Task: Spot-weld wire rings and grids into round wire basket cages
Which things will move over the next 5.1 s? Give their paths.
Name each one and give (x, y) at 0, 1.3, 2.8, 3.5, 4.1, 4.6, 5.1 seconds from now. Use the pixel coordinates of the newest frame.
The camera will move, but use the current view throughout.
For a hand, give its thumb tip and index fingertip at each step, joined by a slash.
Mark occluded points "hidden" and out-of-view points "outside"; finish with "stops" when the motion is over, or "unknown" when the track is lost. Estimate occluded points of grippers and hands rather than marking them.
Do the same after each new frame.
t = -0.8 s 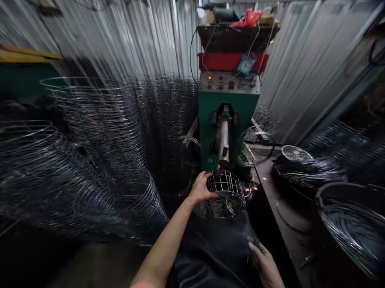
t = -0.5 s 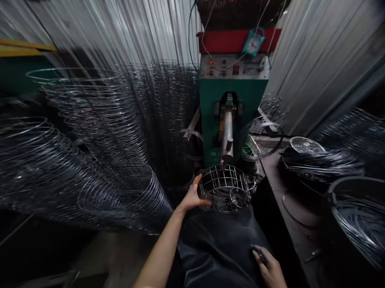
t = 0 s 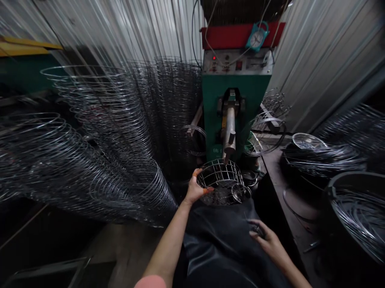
round wire basket cage: (220, 183) (221, 188) (222, 175) (224, 182) (224, 185) (222, 182) (224, 184)
round wire grid frame: (221, 186) (221, 190) (222, 177) (223, 184) (223, 188) (222, 184) (227, 185)
bundle of short wire rods: (257, 230) (228, 187) (245, 206) (250, 229) (254, 205) (244, 182) (236, 165)
left hand: (213, 188)/(202, 169) (221, 191)/(220, 168) (223, 174)/(217, 155) (222, 182)/(219, 160) (223, 188)/(220, 160) (222, 156)/(218, 160) (219, 177)/(220, 178)
right hand: (250, 230)/(246, 224) (230, 192)/(221, 184) (237, 204)/(236, 204) (240, 227)/(239, 233) (248, 203)/(245, 203) (229, 159)/(229, 160) (232, 164)/(234, 168)

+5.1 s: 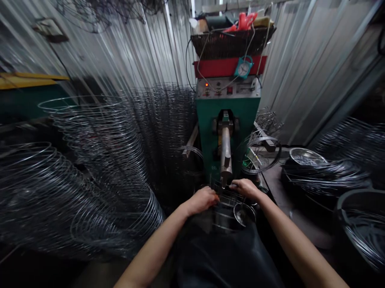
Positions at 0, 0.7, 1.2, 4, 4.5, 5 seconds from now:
round wire basket cage: (224, 208) (165, 210) (114, 219) (116, 224) hidden hidden
round wire grid frame: (227, 208) (238, 211) hidden (228, 262) stops
bundle of short wire rods: (235, 186) (254, 199) hidden hidden hidden outside
thin wire ring: hidden hidden hidden hidden (203, 199) (163, 189)
left hand: (216, 202)/(218, 204) (87, 194)/(98, 184) (115, 205)/(123, 205) (206, 181)/(201, 171) (199, 190)/(198, 187) (161, 170)/(161, 159)
right hand: (230, 186)/(233, 190) (241, 203)/(244, 201) unknown

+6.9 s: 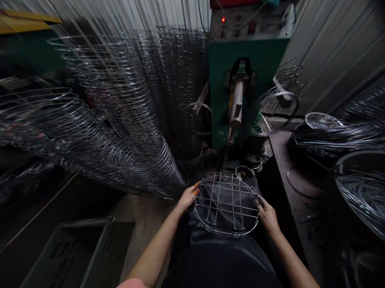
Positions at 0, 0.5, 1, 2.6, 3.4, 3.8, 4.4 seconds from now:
bundle of short wire rods: (259, 201) (259, 205) (260, 206) hidden (285, 202) (274, 190) (261, 193)
thin wire ring: hidden hidden hidden hidden (170, 158) (230, 193) (226, 201)
right hand: (255, 199)/(253, 193) (254, 205)/(252, 197) (254, 206)/(255, 196) (249, 227)/(252, 202) (274, 197)/(272, 186) (265, 187)/(262, 175) (255, 191)/(252, 185)

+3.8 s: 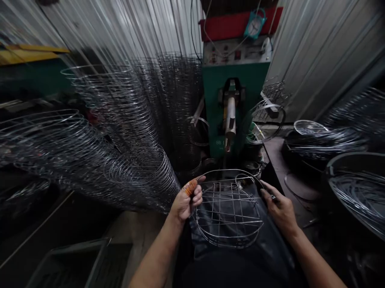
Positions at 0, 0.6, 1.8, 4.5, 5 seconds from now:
bundle of short wire rods: (271, 194) (261, 199) (262, 208) hidden hidden
thin wire ring: (230, 200) (227, 209) (228, 210) hidden hidden
left hand: (199, 182)/(204, 179) (202, 195)/(201, 189) (201, 203)/(204, 198) unknown
right hand: (262, 192)/(258, 180) (254, 197)/(251, 191) (254, 207)/(252, 196) (256, 139)/(256, 135) (267, 110)/(264, 112)

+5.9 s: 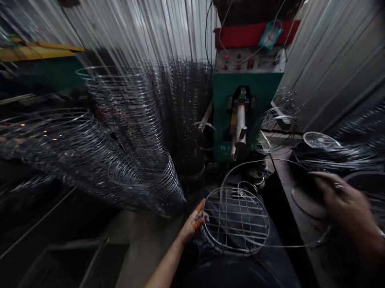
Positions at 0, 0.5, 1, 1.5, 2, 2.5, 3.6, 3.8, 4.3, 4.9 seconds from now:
round wire grid frame: (235, 220) (234, 221) (234, 219) (234, 218) (232, 219) (233, 219) (230, 203) (228, 180) (232, 182) (229, 179)
bundle of short wire rods: (337, 186) (268, 207) (268, 213) (269, 218) (270, 224) (279, 206) (266, 222) (275, 216) (238, 185) (237, 183)
thin wire ring: (275, 202) (234, 219) (234, 218) (234, 217) (232, 218) (233, 218) hidden hidden hidden hidden
left hand: (203, 218)/(204, 200) (203, 207)/(204, 201) (206, 207)/(206, 200) (205, 209)/(206, 216) (205, 238)/(207, 204) (210, 200)/(207, 179) (232, 205)/(237, 176) (231, 192)/(231, 161) (232, 194)/(233, 168) (229, 189)/(227, 163)
right hand: (310, 182)/(302, 175) (261, 204)/(256, 202) (260, 209)/(256, 204) (259, 212)/(254, 207) (262, 222)/(258, 212) (275, 207)/(273, 203) (265, 222)/(261, 221) (268, 215)/(265, 208) (237, 186)/(232, 183) (239, 187)/(230, 183)

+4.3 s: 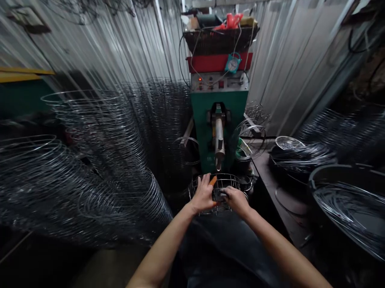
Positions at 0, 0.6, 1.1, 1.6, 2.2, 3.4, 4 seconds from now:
round wire grid frame: (218, 193) (215, 189) (213, 185) (212, 183) (213, 177) (216, 194) (221, 195)
bundle of short wire rods: (224, 194) (223, 193) (222, 183) (224, 175) (254, 206) (240, 214) (228, 197)
left hand: (219, 205)/(217, 178) (216, 200)/(212, 174) (216, 191)/(212, 169) (216, 184)/(210, 163) (216, 177)/(210, 159) (207, 205)/(201, 180) (216, 205)/(215, 178)
right hand: (223, 196)/(218, 193) (225, 196)/(217, 194) (223, 186)/(216, 184) (223, 180)/(220, 174) (250, 203)/(250, 203) (232, 215)/(227, 216) (230, 203)/(219, 196)

